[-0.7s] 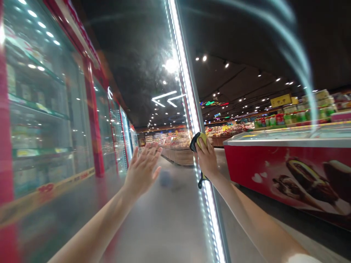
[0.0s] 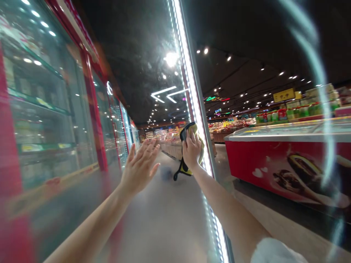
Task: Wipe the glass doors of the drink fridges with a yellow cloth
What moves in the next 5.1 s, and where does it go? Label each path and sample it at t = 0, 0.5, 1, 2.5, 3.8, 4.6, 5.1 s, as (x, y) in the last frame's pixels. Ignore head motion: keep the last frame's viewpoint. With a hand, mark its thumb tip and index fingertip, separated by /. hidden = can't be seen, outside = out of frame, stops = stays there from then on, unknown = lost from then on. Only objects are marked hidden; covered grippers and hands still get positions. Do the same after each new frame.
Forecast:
yellow cloth with black trim: (190, 145) (185, 149) (171, 157) (128, 181) (96, 194) (46, 226) (18, 231)
left hand: (158, 162)/(162, 144) (142, 177)/(142, 158) (129, 188)/(123, 166) (62, 234)/(45, 212) outside outside outside
right hand: (184, 143)/(185, 132) (177, 150)/(177, 140) (161, 161)/(159, 149) (106, 192)/(97, 179) (71, 208)/(46, 209) outside outside

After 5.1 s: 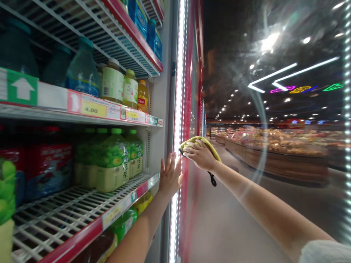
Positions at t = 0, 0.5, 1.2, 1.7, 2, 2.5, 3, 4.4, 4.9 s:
yellow cloth with black trim: (201, 150) (200, 157) (187, 135) (192, 176) (194, 164) (199, 182) (201, 179) (256, 181) (279, 186)
left hand: (182, 174)/(181, 158) (176, 174)/(178, 156) (172, 173)/(173, 156) (170, 182)/(169, 164) (170, 182)/(171, 164) (172, 185)/(176, 168) (177, 184)/(180, 167) (218, 181)/(218, 164) (234, 183)/(238, 166)
right hand: (188, 154)/(181, 154) (185, 162)/(178, 160) (178, 141)/(167, 137) (179, 186)/(168, 183) (183, 170)/(174, 163) (185, 189)/(179, 182) (186, 186)/(179, 180) (243, 181)/(235, 169) (264, 184)/(256, 171)

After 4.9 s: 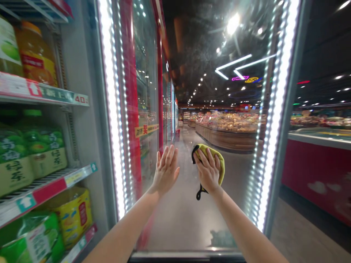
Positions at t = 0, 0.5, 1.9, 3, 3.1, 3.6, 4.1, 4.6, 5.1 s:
yellow cloth with black trim: (210, 163) (217, 160) (243, 169) (271, 124) (271, 133) (264, 177) (254, 164) (248, 167) (245, 177)
left hand: (177, 166)/(177, 150) (186, 165)/(188, 150) (217, 172)/(226, 159) (225, 171)/(235, 157) (225, 172)/(235, 159) (224, 176)/(233, 162) (218, 177)/(227, 165) (214, 180)/(224, 168) (208, 190)/(216, 177)
right hand: (200, 163)/(194, 152) (208, 159)/(202, 150) (247, 166)/(250, 152) (265, 123)/(263, 111) (264, 133)/(262, 121) (258, 178)/(254, 167) (251, 167)/(247, 155) (243, 167)/(245, 157) (241, 174)/(247, 165)

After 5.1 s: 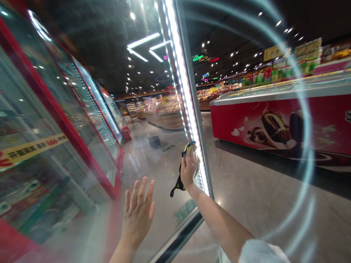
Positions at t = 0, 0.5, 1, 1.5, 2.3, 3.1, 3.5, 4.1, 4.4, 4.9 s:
yellow cloth with black trim: (188, 162) (182, 164) (165, 173) (147, 185) (135, 198) (115, 223) (96, 243) (88, 235) (82, 258) (51, 262)
left hand: (154, 201)/(155, 184) (144, 219)/(144, 203) (139, 223)/(135, 208) (123, 245)/(118, 231) outside/(104, 248) outside outside outside outside outside
right hand: (184, 161)/(187, 150) (174, 166)/(173, 156) (156, 179)/(153, 170) (139, 192)/(128, 186) (127, 207)/(112, 203) (105, 234)/(79, 246) outside (73, 257)/outside outside outside

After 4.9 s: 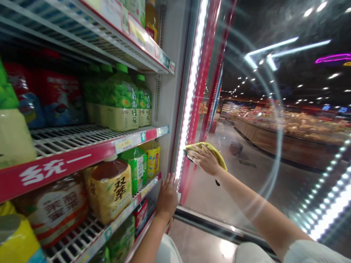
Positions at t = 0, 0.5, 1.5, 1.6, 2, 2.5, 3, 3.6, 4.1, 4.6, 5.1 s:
yellow cloth with black trim: (207, 154) (206, 152) (195, 170) (195, 171) (192, 155) (198, 171) (200, 190) (206, 181) (219, 183) (238, 184) (247, 193)
left hand: (172, 191)/(179, 178) (173, 185)/(177, 169) (173, 187)/(176, 171) (172, 188)/(175, 172) (174, 190)/(174, 174) (168, 195)/(171, 178) (174, 197)/(178, 180) (173, 197)/(177, 181) (185, 196)/(191, 180) (203, 189)/(211, 175) (217, 190)/(225, 178)
right hand: (194, 160)/(186, 157) (191, 157)/(184, 150) (184, 175)/(176, 172) (183, 178)/(176, 176) (184, 159)/(173, 153) (187, 177)/(179, 172) (189, 194)/(182, 190) (197, 186)/(188, 180) (211, 190)/(202, 184) (229, 189)/(221, 180) (238, 197)/(230, 186)

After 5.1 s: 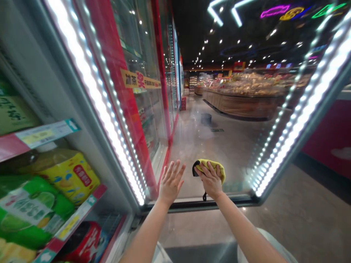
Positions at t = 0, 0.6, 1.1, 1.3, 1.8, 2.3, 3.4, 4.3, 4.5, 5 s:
yellow cloth with black trim: (210, 170) (222, 169) (220, 166) (220, 158) (227, 158) (238, 155) (257, 173) (239, 164) (246, 168) (244, 172)
left hand: (180, 179)/(184, 166) (182, 170)/(185, 160) (190, 170)/(193, 160) (198, 172)/(205, 162) (202, 173)/(207, 163) (213, 175)/(219, 165) (217, 179)/(226, 171) (215, 179)/(224, 170) (212, 179)/(221, 170) (211, 179)/(221, 169)
right hand: (203, 177)/(194, 169) (216, 171)/(218, 161) (213, 166)/(217, 157) (214, 160)/(213, 151) (224, 157)/(228, 148) (238, 151)/(245, 143) (256, 171)/(266, 166) (230, 168)/(230, 158) (241, 167)/(246, 159) (239, 169)/(243, 161)

